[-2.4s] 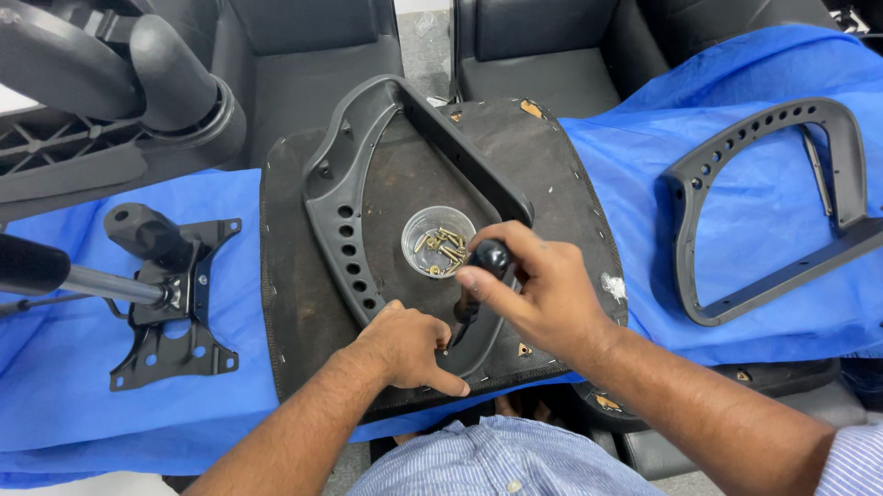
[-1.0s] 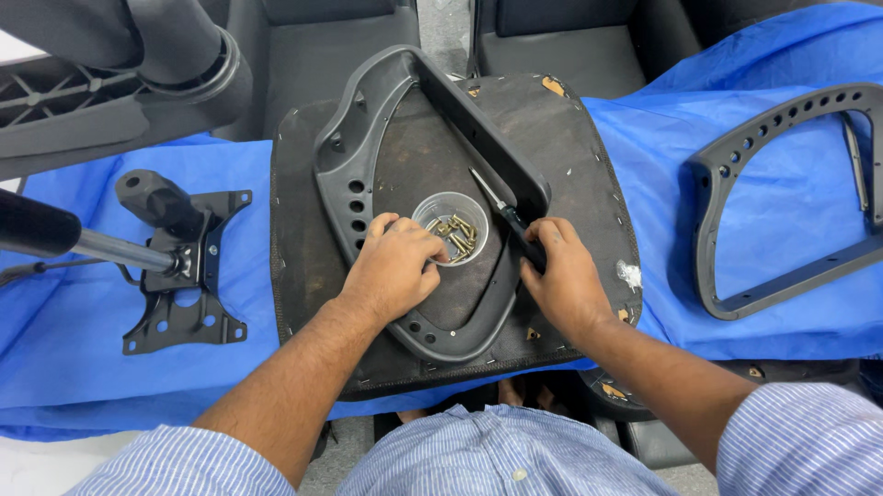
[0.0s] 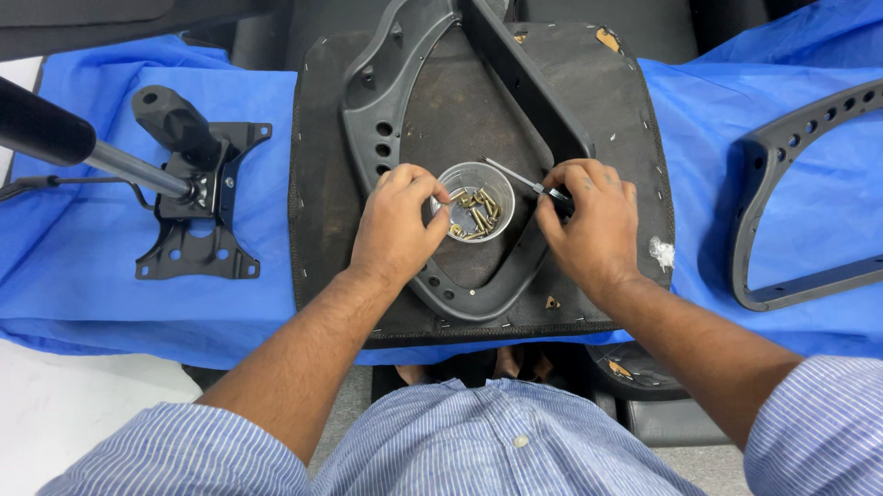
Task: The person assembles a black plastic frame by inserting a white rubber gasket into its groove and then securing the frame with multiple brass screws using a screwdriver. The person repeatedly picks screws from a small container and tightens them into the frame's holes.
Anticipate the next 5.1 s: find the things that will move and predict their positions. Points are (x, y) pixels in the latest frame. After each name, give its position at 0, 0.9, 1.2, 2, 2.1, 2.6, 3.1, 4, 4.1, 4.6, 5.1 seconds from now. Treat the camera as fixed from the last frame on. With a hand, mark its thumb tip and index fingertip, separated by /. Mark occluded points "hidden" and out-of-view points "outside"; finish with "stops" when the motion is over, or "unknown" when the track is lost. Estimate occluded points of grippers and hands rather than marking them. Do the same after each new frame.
black-handled screwdriver: (544, 192) (573, 211) stops
left hand: (446, 212)/(442, 202) (460, 225)/(462, 218) (456, 225)/(457, 217) (471, 224)/(469, 217) (469, 224)/(471, 216) (451, 232)/(461, 214) (456, 236)/(462, 217) (462, 222)/(462, 215) (463, 227)/(461, 217) (466, 231)/(464, 219) (475, 206)/(468, 165)
right hand: (544, 201)/(551, 189) (510, 248)/(504, 227) (510, 248)/(503, 227) (511, 247)/(504, 227) (510, 247)/(505, 227) (510, 246)/(505, 226) (508, 247)/(501, 225) (507, 248)/(500, 228) (507, 248)/(500, 228) (507, 247)/(500, 228) (526, 221)/(530, 183)

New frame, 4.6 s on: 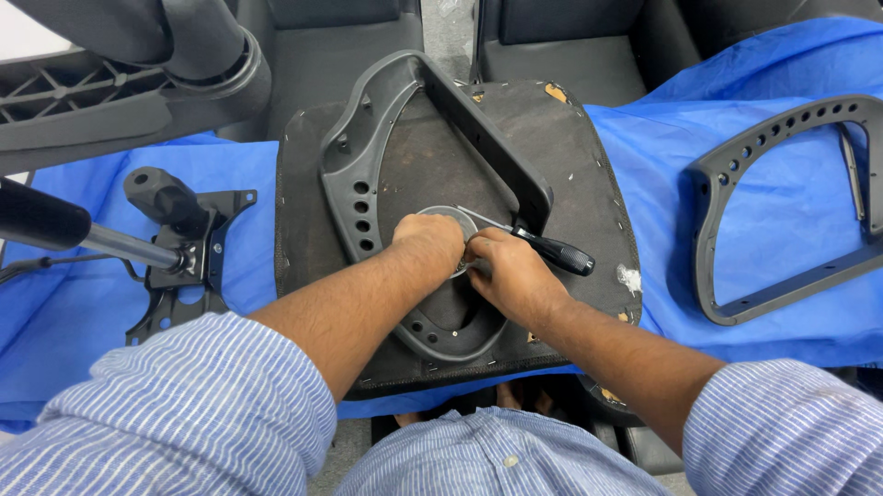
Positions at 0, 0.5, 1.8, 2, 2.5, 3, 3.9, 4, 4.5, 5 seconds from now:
black-handled screwdriver: (531, 241) (532, 241) (545, 233) (531, 238) (504, 244) (493, 252) (505, 256) stops
black plastic armrest frame: (359, 175) (359, 175) (359, 175) (359, 175) (359, 175) (359, 175) (351, 182) (351, 185) (351, 187) (347, 218)
clear plastic cup of screws: (447, 242) (449, 231) (429, 232) stops
brass screw: hidden hidden hidden (459, 236) (461, 233) (458, 258) hidden hidden hidden hidden
left hand: (439, 265)/(436, 254) (443, 241)/(435, 204) (452, 226)/(461, 236) (456, 227)/(462, 230) (462, 223)/(455, 222) (450, 249)/(445, 253) (506, 351)/(460, 329) (525, 344)/(477, 319) (496, 344)/(457, 311) (529, 352)/(476, 316)
right hand: (474, 277)/(467, 260) (489, 252)/(490, 217) (540, 249)/(548, 219) (507, 240)/(518, 237) (464, 238)/(464, 234) (462, 260)/(471, 252) (480, 268)/(487, 257) (483, 267)/(490, 258) (488, 272)/(491, 261) (491, 270)/(495, 261)

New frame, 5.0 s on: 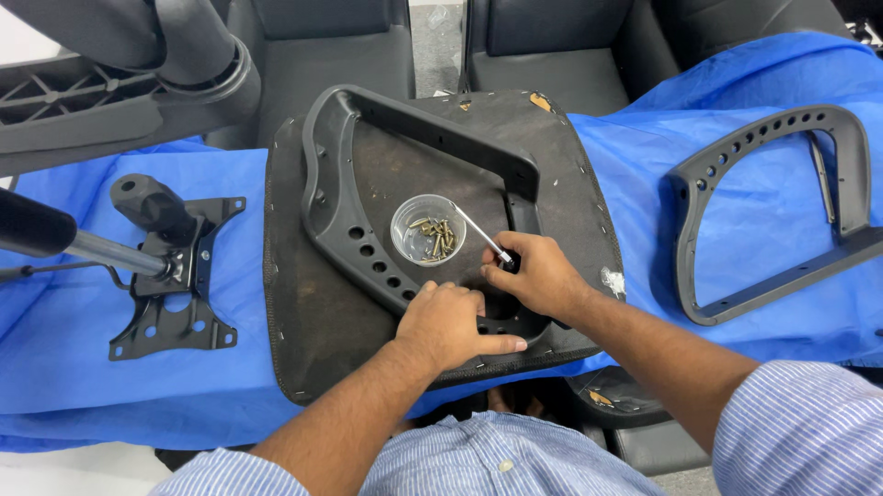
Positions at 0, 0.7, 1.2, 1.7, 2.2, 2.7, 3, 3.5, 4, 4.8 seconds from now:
black-handled screwdriver: (506, 258) (511, 261) (509, 262) (513, 261) (511, 261) (512, 259) (511, 259) (525, 247) (564, 204) (505, 256)
black plastic armrest frame: (345, 222) (344, 223) (344, 226) (341, 233) (329, 244) (328, 245) (330, 246) (325, 238) stops
left hand: (524, 354)/(472, 319) (485, 314)/(454, 326) (496, 316)/(472, 319) (496, 319)/(456, 320) (500, 305)/(460, 314) (497, 307)/(459, 318) (451, 304)/(427, 303) (426, 287)/(434, 287) (522, 320)/(494, 302) (441, 331)/(421, 279)
right hand: (487, 273)/(491, 264) (493, 279)/(498, 274) (490, 279)/(497, 272) (496, 278)/(501, 272) (495, 280)/(499, 273) (496, 280)/(501, 274) (496, 280)/(503, 273) (500, 262)/(502, 259) (536, 209)/(534, 209) (480, 266)/(474, 266)

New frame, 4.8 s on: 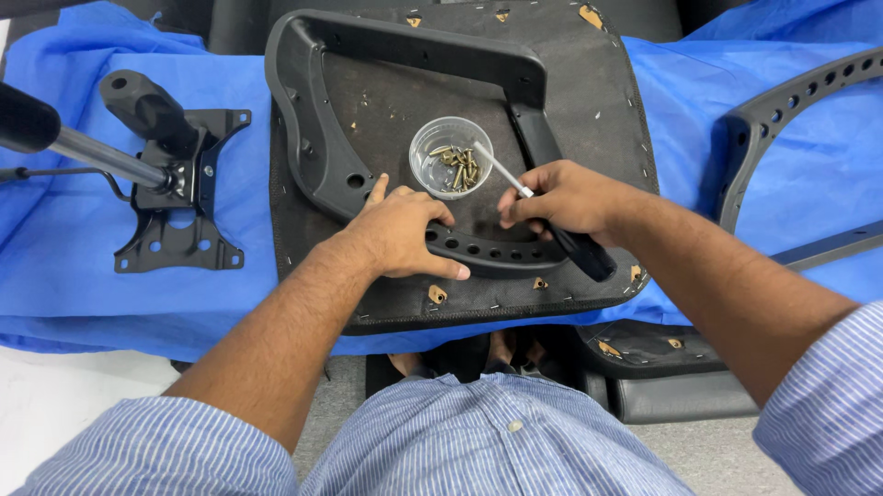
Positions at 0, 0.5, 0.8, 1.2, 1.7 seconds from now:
black-handled screwdriver: (539, 207) (509, 194) (519, 196) (516, 220) (556, 191)
black plastic armrest frame: (341, 171) (355, 202) (354, 202) (355, 200) (343, 184)
left hand: (464, 282)/(444, 226) (482, 303)/(459, 248) (484, 291)/(468, 252) (482, 291)/(461, 253) (420, 217)/(399, 219)
right hand: (511, 216)/(504, 215) (482, 209)/(478, 207) (493, 217)/(488, 215) (490, 241)/(486, 239) (530, 207)/(525, 209)

